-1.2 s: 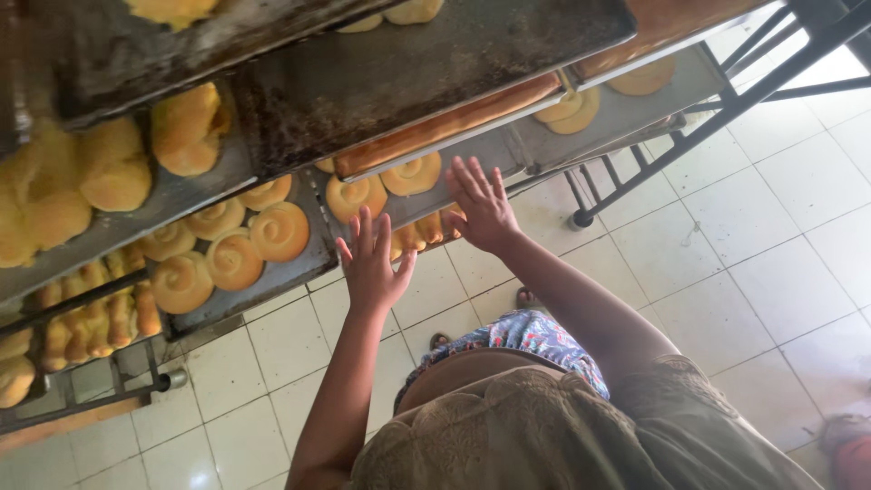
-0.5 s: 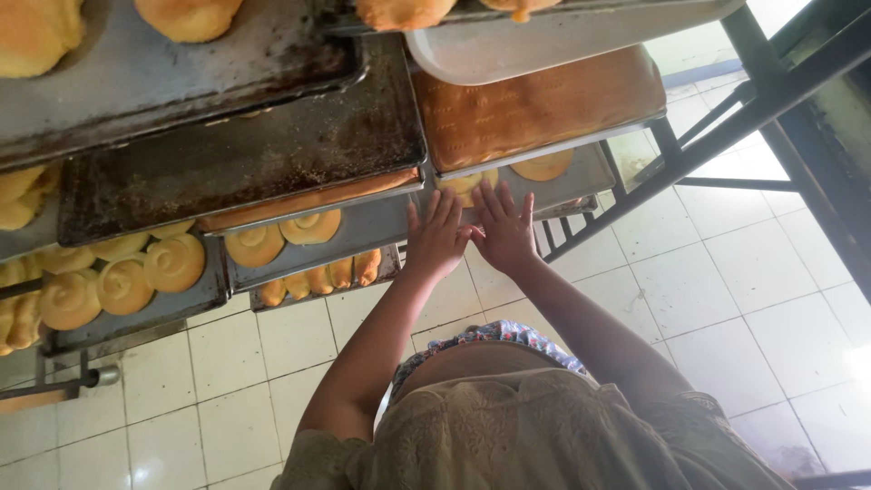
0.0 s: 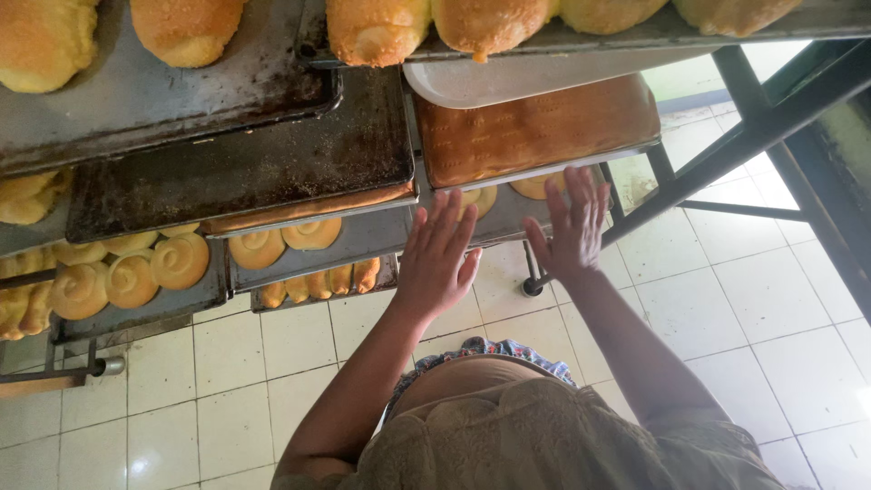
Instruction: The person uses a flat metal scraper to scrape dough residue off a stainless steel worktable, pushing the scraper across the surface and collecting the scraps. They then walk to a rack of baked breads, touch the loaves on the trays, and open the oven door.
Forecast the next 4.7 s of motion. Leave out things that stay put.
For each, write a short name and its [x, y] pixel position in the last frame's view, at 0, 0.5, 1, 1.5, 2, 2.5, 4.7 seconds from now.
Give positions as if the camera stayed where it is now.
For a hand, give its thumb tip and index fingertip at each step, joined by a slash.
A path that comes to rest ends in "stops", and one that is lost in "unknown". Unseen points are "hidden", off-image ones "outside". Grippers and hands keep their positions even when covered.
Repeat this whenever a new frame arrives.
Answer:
left hand: [477, 253]/[469, 207] [473, 236]/[451, 180] [495, 238]/[484, 182] [484, 72]/outside [479, 104]/[450, 19] [489, 267]/[517, 255] outside
right hand: [527, 218]/[551, 179] [536, 187]/[562, 142] [569, 182]/[577, 143] [655, 60]/outside [638, 89]/[759, 23] [509, 285]/[545, 284] outside

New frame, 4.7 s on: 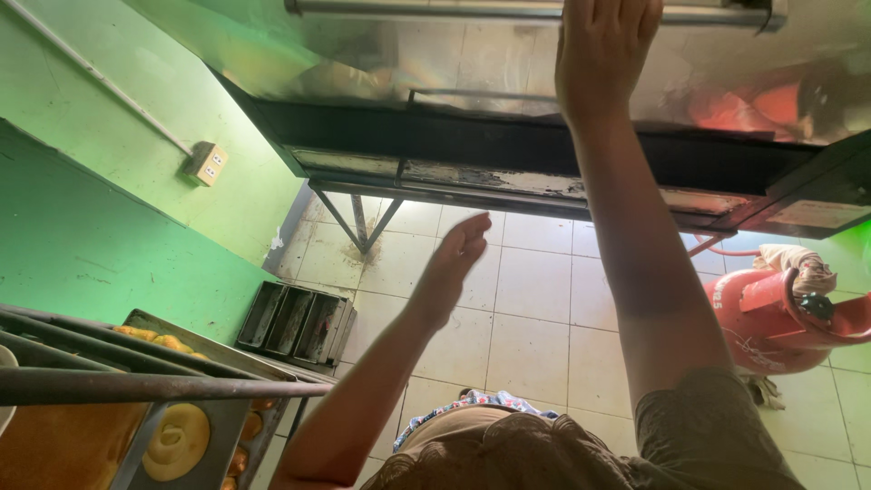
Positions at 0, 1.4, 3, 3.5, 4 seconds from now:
stainless steel oven door with bar handle: [524, 61] [497, 178] hidden [355, 79] [355, 79]
left hand: [480, 238]/[487, 212] [390, 241]/[422, 233] [389, 228]/[403, 209] [383, 224]/[392, 208] [343, 333]/[354, 314]
right hand: [580, 21]/[578, 8] [517, 249]/[510, 248] unknown

